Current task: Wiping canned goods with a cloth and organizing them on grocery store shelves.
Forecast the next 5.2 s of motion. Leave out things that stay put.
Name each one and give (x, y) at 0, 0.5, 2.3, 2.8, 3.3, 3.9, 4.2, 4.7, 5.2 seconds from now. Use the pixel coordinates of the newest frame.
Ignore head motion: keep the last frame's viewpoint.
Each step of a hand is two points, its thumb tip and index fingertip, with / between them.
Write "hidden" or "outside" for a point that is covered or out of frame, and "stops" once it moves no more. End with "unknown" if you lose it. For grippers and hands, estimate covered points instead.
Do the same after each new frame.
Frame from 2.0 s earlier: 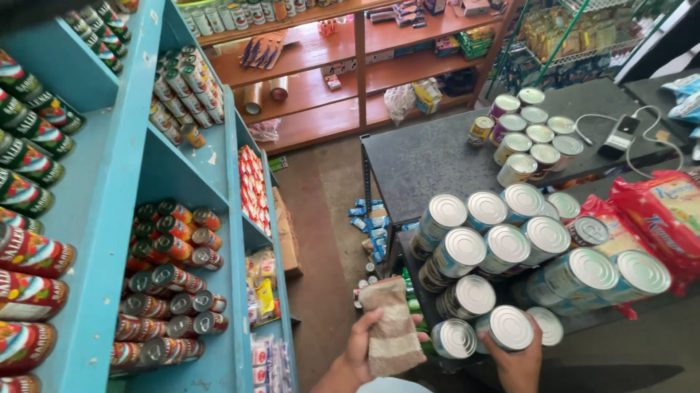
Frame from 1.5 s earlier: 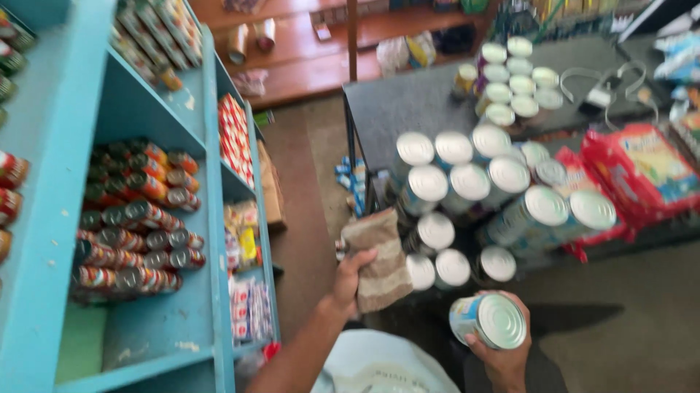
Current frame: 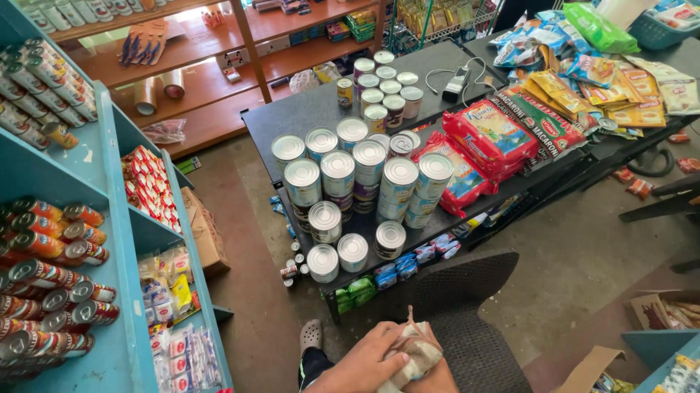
beige striped cloth: (413, 356) (416, 355) (370, 365) (345, 357) (357, 355) (357, 356) (355, 374) (325, 339) (321, 347)
can with light blue label: hidden hidden hidden hidden hidden (356, 391) (355, 380) (354, 363) (335, 379)
left hand: (401, 359)/(409, 330) (409, 374)/(407, 354) (358, 386)/(362, 367) (337, 373)/(340, 352) (353, 376)/(348, 336) (352, 374)/(346, 359) (344, 390)/(340, 374) (328, 353)/(318, 332) (322, 362)/(315, 342)

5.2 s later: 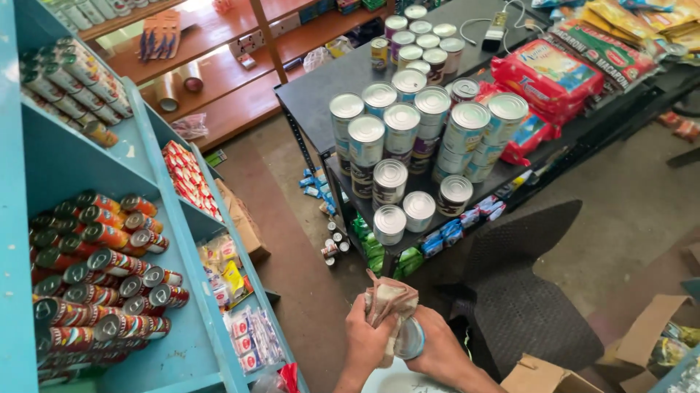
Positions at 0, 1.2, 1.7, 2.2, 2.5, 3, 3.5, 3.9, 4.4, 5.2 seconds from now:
beige striped cloth: (389, 306) (393, 314) (396, 306) (403, 313) (410, 320) (408, 320) (402, 311) (393, 314) (422, 329) (403, 326)
can with light blue label: (407, 335) (403, 341) (421, 318) (407, 342) (411, 343) (417, 344) (418, 330) (406, 336) (412, 329) (421, 317)
left hand: (393, 319)/(382, 302) (396, 325)/(380, 318) (400, 319)/(387, 307) (400, 326)/(386, 320) (408, 337)/(394, 332) (404, 334)/(395, 328) (400, 330)/(389, 326) (390, 331)/(382, 326) (421, 351)/(406, 344) (393, 338)/(382, 336)
right hand: (407, 357)/(400, 319) (389, 359)/(391, 295) (407, 339)/(417, 293) (393, 358)/(391, 298) (403, 354)/(401, 308) (407, 359)/(404, 307) (406, 353)/(405, 296) (395, 358)/(390, 299) (400, 358)/(399, 300) (405, 349)/(408, 303)

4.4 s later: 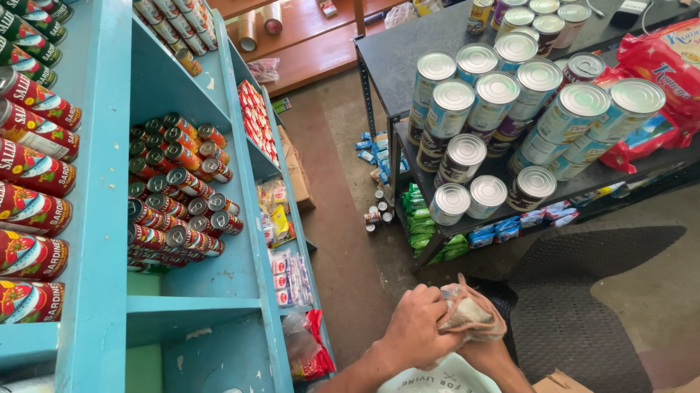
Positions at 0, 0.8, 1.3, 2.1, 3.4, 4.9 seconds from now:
beige striped cloth: (469, 312) (446, 304) (452, 293) (456, 299) (393, 260) (466, 290)
left hand: (464, 332)/(448, 322) (434, 313)/(423, 309) (445, 305)/(433, 301) (449, 307)/(437, 303) (383, 254)/(409, 262) (471, 293)/(443, 271)
right hand: (436, 334)/(447, 278) (442, 326)/(454, 283) (440, 328)/(447, 279) (447, 326)/(463, 281) (440, 330)/(449, 286) (472, 367)/(472, 320)

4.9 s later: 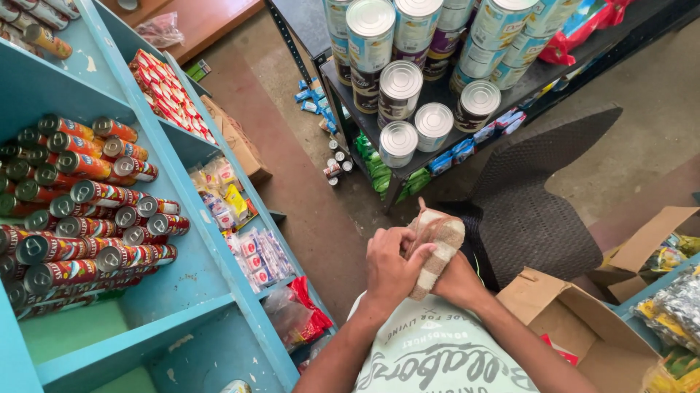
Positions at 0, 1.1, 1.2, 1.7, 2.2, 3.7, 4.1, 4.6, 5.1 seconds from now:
beige striped cloth: (435, 247) (421, 245) (419, 244) (423, 243) (421, 249) (373, 241) (446, 264) (440, 279) (428, 255)
can with light blue label: hidden (433, 265) (433, 265) (434, 266) (434, 269) (456, 269) (443, 265) (426, 260) (442, 272)
left hand: (440, 249)/(409, 232) (420, 248)/(416, 232) (421, 249)/(412, 226) (423, 252)/(403, 220) (413, 259)/(429, 263) (368, 218)/(362, 207) (447, 279)/(442, 257) (436, 286)/(441, 268) (422, 268)/(425, 244)
right hand: (456, 309)/(449, 266) (461, 310)/(453, 265) (461, 311)/(453, 264) (464, 316)/(455, 268) (454, 319)/(444, 270) (443, 304)/(449, 243) (425, 293)/(436, 254) (430, 290)/(427, 247) (429, 292)/(428, 246)

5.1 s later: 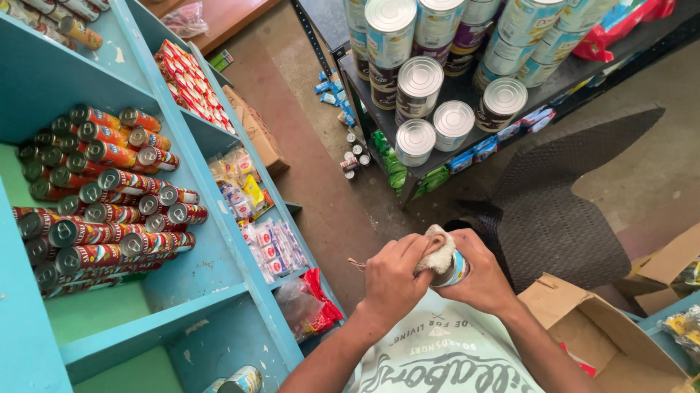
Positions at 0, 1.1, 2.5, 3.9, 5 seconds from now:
beige striped cloth: (435, 251) (425, 284) (461, 271) (453, 260) (461, 281)
can with light blue label: (451, 267) (458, 252) (464, 249) (469, 265) (458, 260)
left hand: (429, 264)/(432, 240) (435, 273)/(433, 265) (456, 274)/(467, 254) (453, 266)/(450, 249) (454, 289)/(457, 274)
right hand: (437, 288)/(436, 241) (457, 269)/(454, 231) (449, 270)/(459, 230) (446, 289)/(455, 245) (450, 291)/(450, 243)

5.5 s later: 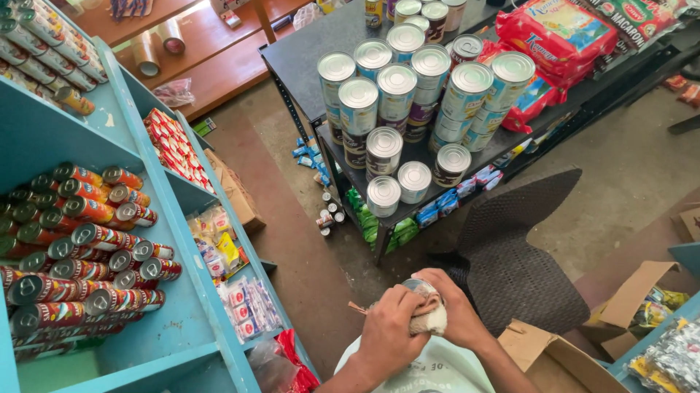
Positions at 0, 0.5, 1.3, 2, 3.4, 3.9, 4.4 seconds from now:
beige striped cloth: (428, 313) (403, 312) (385, 299) (397, 306) (390, 290) (426, 317) (405, 297)
can with light blue label: (421, 295) (402, 295) (401, 298) (407, 290) (416, 283) (423, 276) (427, 288)
left hand: (427, 325)/(421, 305) (399, 320)/(400, 299) (383, 311)/(382, 292) (397, 317)/(393, 298) (402, 294)/(385, 281) (431, 316)/(426, 306) (413, 295)/(407, 287)
right hand: (416, 323)/(413, 280) (401, 324)/(397, 278) (400, 324)/(394, 277) (407, 315)/(404, 270) (426, 285)/(406, 251) (440, 269)/(410, 251) (451, 265)/(411, 256)

